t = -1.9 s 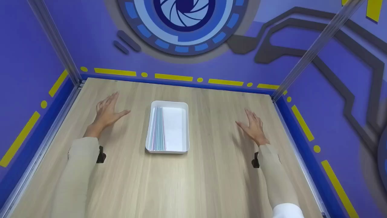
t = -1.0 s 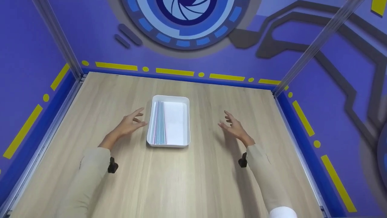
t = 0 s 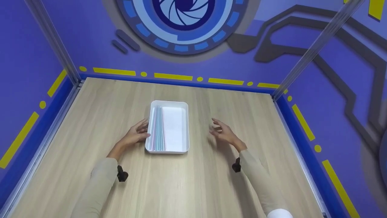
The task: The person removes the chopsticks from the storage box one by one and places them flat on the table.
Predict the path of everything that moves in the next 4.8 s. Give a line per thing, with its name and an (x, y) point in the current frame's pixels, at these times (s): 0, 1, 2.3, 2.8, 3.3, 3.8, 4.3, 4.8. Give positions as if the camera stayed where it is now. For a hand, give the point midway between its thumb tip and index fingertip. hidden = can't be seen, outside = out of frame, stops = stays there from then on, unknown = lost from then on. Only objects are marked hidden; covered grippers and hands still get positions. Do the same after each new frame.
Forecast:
pink chopstick: (164, 129) (164, 129) (164, 129) (164, 129) (172, 127) (175, 128) (177, 128) (179, 128)
left hand: (151, 128) (160, 131) (160, 134) stops
right hand: (214, 127) (211, 127) (177, 127) (175, 129) (173, 129) (176, 129) (179, 128) (180, 126)

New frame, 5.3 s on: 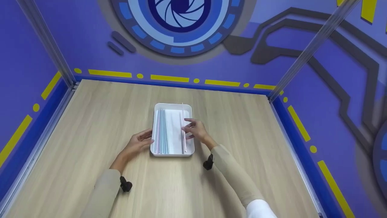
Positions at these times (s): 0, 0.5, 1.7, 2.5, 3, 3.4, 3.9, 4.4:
pink chopstick: (184, 128) (195, 128) (195, 133) stops
right hand: (186, 126) (197, 126) (197, 133) (197, 134) (198, 131) (192, 124) (176, 126) (169, 132)

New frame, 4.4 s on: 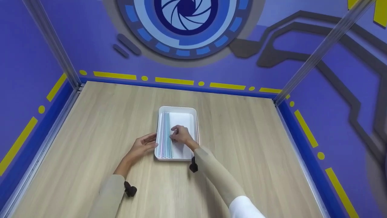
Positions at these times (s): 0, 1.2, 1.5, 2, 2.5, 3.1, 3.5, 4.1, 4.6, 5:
pale green chopstick: (171, 135) (179, 131) (181, 132) (182, 131) (186, 128) (195, 128) (204, 129) (208, 135) (206, 138) (205, 139)
right hand: (173, 135) (179, 129) (179, 130) (181, 129) (187, 129) (196, 128) (205, 129) (209, 134) (206, 138) (206, 138)

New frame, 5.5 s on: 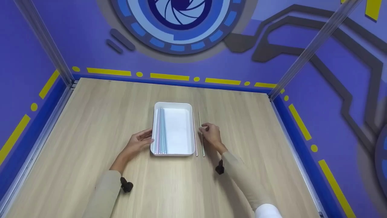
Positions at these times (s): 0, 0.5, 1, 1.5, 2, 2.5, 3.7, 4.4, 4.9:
light blue chopstick: (166, 131) (166, 131) (166, 131) (166, 131) (169, 131) (173, 130) (179, 123) (191, 124) (204, 122)
right hand: (203, 129) (187, 117) (172, 132) (170, 132) (171, 132) (175, 132) (181, 125) (193, 124) (205, 124)

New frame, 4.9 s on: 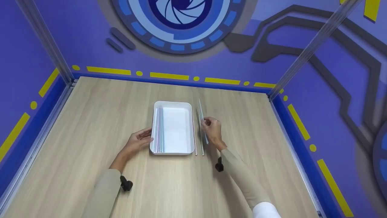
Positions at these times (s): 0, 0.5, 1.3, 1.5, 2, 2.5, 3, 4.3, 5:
light blue chopstick: (203, 121) (212, 125) (208, 132) stops
pale teal chopstick: (163, 130) (163, 130) (163, 130) (163, 130) (163, 130) (163, 130) (163, 130) (164, 130) (172, 127)
right hand: (205, 123) (213, 127) (209, 133) (209, 133) (208, 133) (209, 131) (202, 119) (167, 130) (175, 130)

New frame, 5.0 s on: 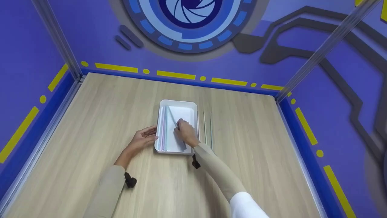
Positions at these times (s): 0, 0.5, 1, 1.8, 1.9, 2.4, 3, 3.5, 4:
pale teal chopstick: (177, 127) (180, 125) (183, 123) (198, 118) (200, 118) (215, 122) (220, 126) (218, 132) (218, 133)
right hand: (180, 129) (182, 126) (185, 124) (199, 120) (202, 120) (217, 123) (222, 127) (220, 132) (220, 135)

